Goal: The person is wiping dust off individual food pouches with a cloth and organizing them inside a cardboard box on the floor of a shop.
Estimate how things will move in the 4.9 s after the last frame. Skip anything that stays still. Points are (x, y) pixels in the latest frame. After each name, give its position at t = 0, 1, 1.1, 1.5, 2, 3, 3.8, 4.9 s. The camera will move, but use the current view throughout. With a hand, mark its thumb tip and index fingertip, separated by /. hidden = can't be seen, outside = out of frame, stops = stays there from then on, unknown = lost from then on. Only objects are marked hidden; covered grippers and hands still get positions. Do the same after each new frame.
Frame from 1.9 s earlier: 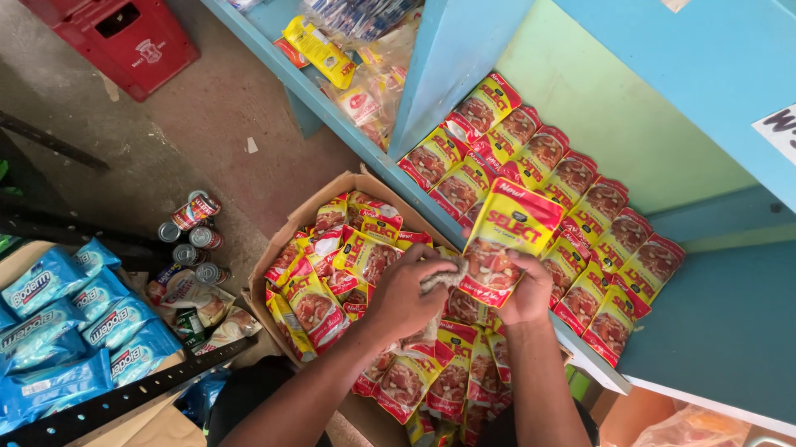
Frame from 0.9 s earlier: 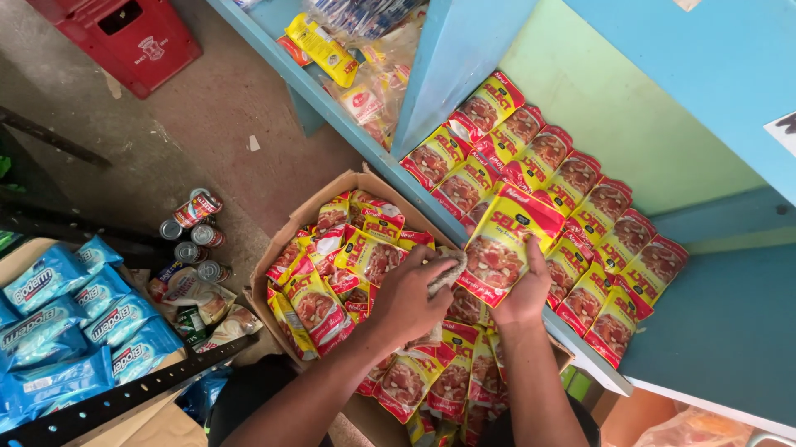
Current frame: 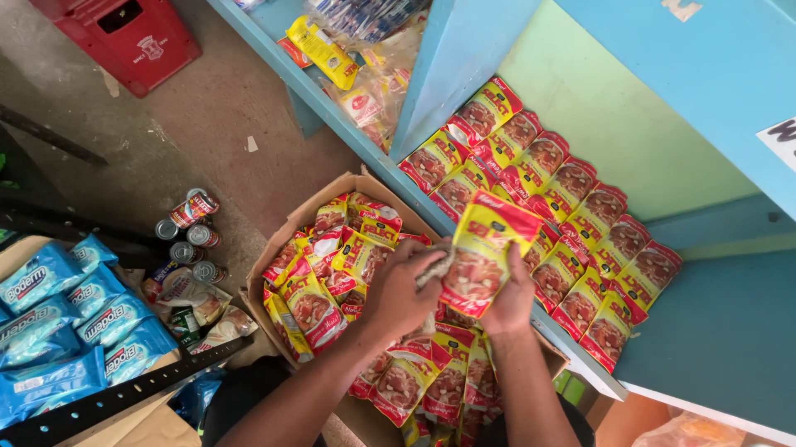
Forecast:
beige cleaning cloth: (433, 271) (430, 260) (434, 263) (434, 265) (440, 276) (459, 287) (445, 271) (447, 274)
left hand: (433, 278)/(442, 253) (431, 271)/(438, 244) (436, 276)/(445, 251) (435, 277)/(444, 252) (443, 282)/(451, 259) (455, 300)/(462, 281) (443, 285)/(450, 263) (446, 287)/(453, 265)
right hand: (515, 242)/(479, 227) (504, 249)/(474, 234) (514, 244)/(483, 224) (513, 244)/(482, 224) (506, 251)/(478, 240) (506, 253)/(473, 245) (515, 244)/(477, 234) (517, 248)/(478, 232)

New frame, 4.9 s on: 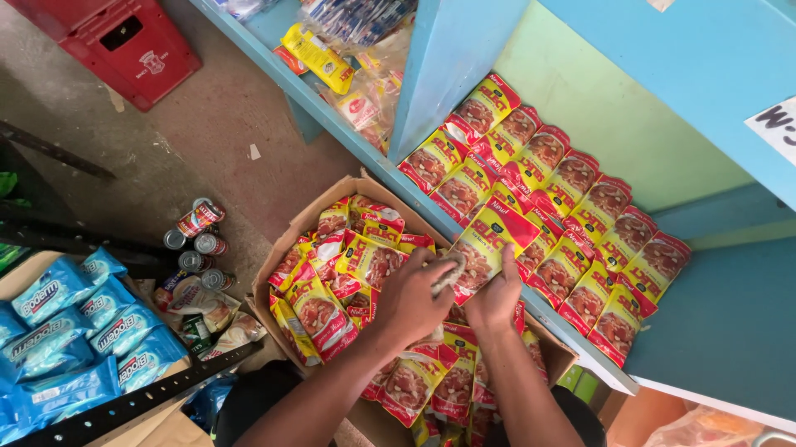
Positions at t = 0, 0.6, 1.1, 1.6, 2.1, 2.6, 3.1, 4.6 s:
beige cleaning cloth: (446, 274) (446, 276) (427, 258) (449, 275) (423, 272) (460, 288) (451, 299) (449, 312)
yellow and red sauce pouch: (489, 250) (489, 250) (460, 261) (466, 257) (503, 249) (520, 252) (502, 248) (502, 250)
left hand: (446, 287)/(453, 265) (446, 290)/(458, 266) (429, 266)/(437, 241) (447, 284)/(459, 260) (429, 261)/(431, 237) (459, 296)/(473, 272) (454, 283)/(454, 251) (456, 297)/(475, 274)
right hand: (517, 245)/(478, 230) (518, 242)/(484, 226) (489, 247)/(459, 242) (510, 247)/(470, 254) (546, 241)/(504, 220) (549, 248)/(524, 227) (510, 252)/(495, 233) (523, 246)/(501, 231)

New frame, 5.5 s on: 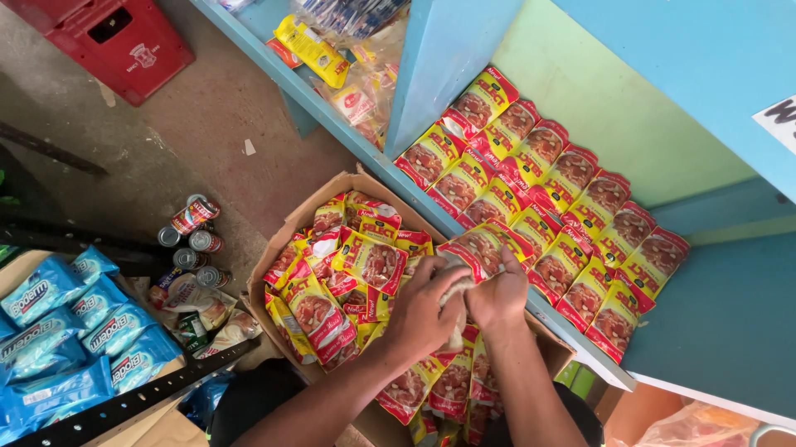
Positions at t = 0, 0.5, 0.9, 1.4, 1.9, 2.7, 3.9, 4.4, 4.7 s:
beige cleaning cloth: (455, 304) (454, 279) (430, 251) (454, 317) (442, 298) (422, 277) (428, 307) (422, 282) (440, 269)
yellow and red sauce pouch: (485, 250) (489, 253) (501, 248) (490, 251) (491, 249) (506, 248) (472, 268) (479, 265) (459, 275)
left hand: (456, 292)/(470, 270) (450, 291)/(466, 280) (424, 265)/(435, 248) (465, 294)/(473, 267) (439, 282)/(450, 254) (420, 259)/(429, 233) (446, 278)/(451, 250) (432, 264)/(439, 236) (440, 276)/(453, 244)
right hand: (507, 243)/(480, 231) (510, 241)/(484, 235) (523, 246)/(502, 234) (509, 248)/(484, 236) (512, 244)/(488, 233) (532, 242)/(509, 227) (468, 244)/(502, 211) (513, 228)/(468, 232) (492, 246)/(448, 247)

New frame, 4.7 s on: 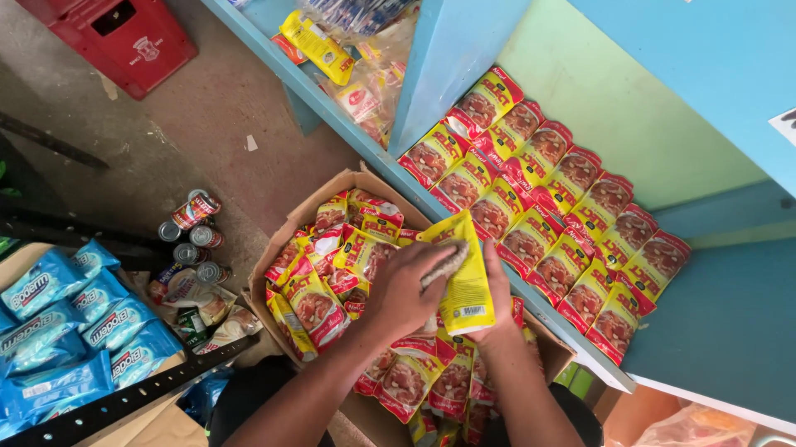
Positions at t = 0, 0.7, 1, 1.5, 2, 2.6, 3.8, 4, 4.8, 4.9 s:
beige cleaning cloth: (443, 267) (452, 275) (461, 299) (422, 248) (431, 252) (420, 242) (428, 247) (446, 278) (441, 322) (440, 327)
yellow and red sauce pouch: (460, 273) (454, 277) (460, 270) (458, 282) (461, 283) (483, 272) (473, 273) (491, 267) (501, 264) (506, 263)
left hand: (443, 273)/(456, 242) (447, 285)/(460, 268) (463, 306)/(479, 289) (424, 247)/(431, 228) (430, 255)/(442, 239) (415, 252)/(428, 234) (426, 259)/(435, 240) (449, 288)/(462, 266) (459, 305)/(473, 285) (460, 310)/(476, 291)
right hand: (494, 245)/(450, 245) (489, 246)/(439, 257) (493, 230)/(435, 248) (485, 262)/(452, 264) (476, 278)/(453, 267) (495, 265)/(463, 250) (497, 266)/(469, 250) (517, 260)/(486, 234) (542, 255)/(488, 209) (546, 257)/(498, 206)

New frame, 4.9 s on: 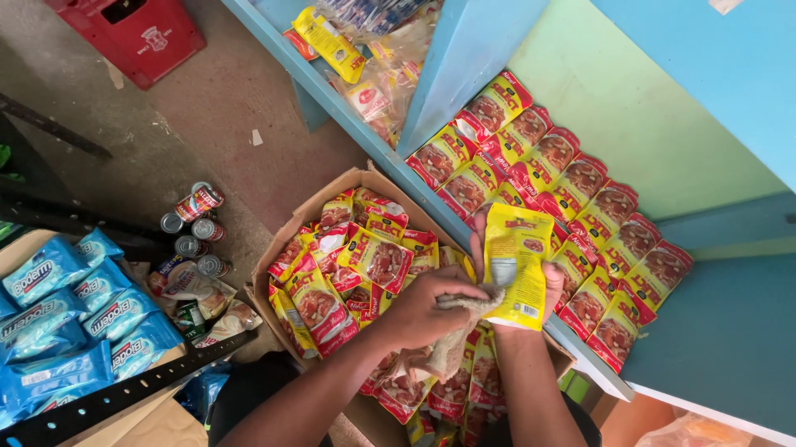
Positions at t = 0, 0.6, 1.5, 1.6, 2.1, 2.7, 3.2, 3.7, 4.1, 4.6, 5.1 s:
beige cleaning cloth: (448, 328) (429, 257) (434, 295) (438, 312) (426, 337) (401, 308) (407, 285) (413, 273) (421, 275) (420, 262) (436, 268)
yellow and red sauce pouch: (516, 266) (472, 278) (504, 262) (499, 260) (463, 255) (466, 251) (509, 175) (527, 126) (531, 123) (532, 151) (532, 151)
left hand: (468, 311)/(485, 292) (432, 252)/(437, 229) (452, 272)/(454, 249) (473, 287)/(466, 261) (460, 285)/(460, 286) (439, 270)/(424, 267) (434, 251)/(422, 246) (431, 244)/(425, 233) (440, 246)/(434, 238) (431, 218)/(430, 212) (447, 244)/(434, 231)
right hand: (556, 261)/(509, 208) (498, 275)/(468, 253) (537, 239)/(504, 224) (526, 245)/(515, 221) (491, 248)/(498, 224) (466, 258)/(495, 225) (505, 176)/(549, 163) (502, 137)/(531, 117) (499, 125)/(532, 114) (484, 218)/(486, 202) (436, 271)/(448, 247)

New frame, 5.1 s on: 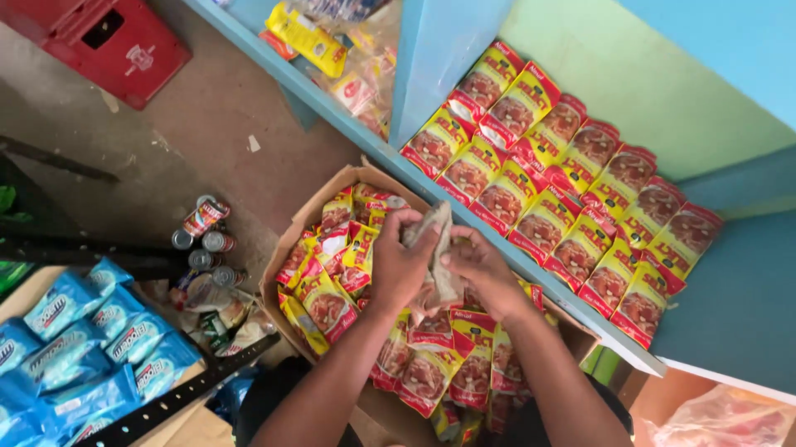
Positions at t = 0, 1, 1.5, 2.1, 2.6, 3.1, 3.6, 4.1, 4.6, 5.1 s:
beige cleaning cloth: (435, 255) (358, 225) (378, 224) (351, 216) (421, 262) (407, 270) (420, 235) (398, 229) (380, 227) (416, 259)
yellow and red sauce pouch: hidden hidden hidden (455, 255) (446, 194) (454, 237) (444, 239) (437, 247) (451, 230) (440, 237)
left hand: (439, 229)/(424, 218) (351, 194)/(329, 181) (376, 202)/(362, 186) (340, 181)/(317, 169) (409, 204)/(398, 191) (420, 227)/(404, 207) (429, 246)/(432, 226) (393, 224)/(397, 210) (379, 230)/(385, 219) (417, 250)/(426, 234)
right hand: (435, 258)/(444, 229) (445, 308)/(443, 288) (367, 325)/(362, 304) (461, 258)/(462, 248) (473, 236)/(477, 217) (467, 265)/(445, 236) (446, 292)/(430, 226) (440, 299)/(423, 231) (455, 280)/(452, 207) (437, 287)/(431, 210)

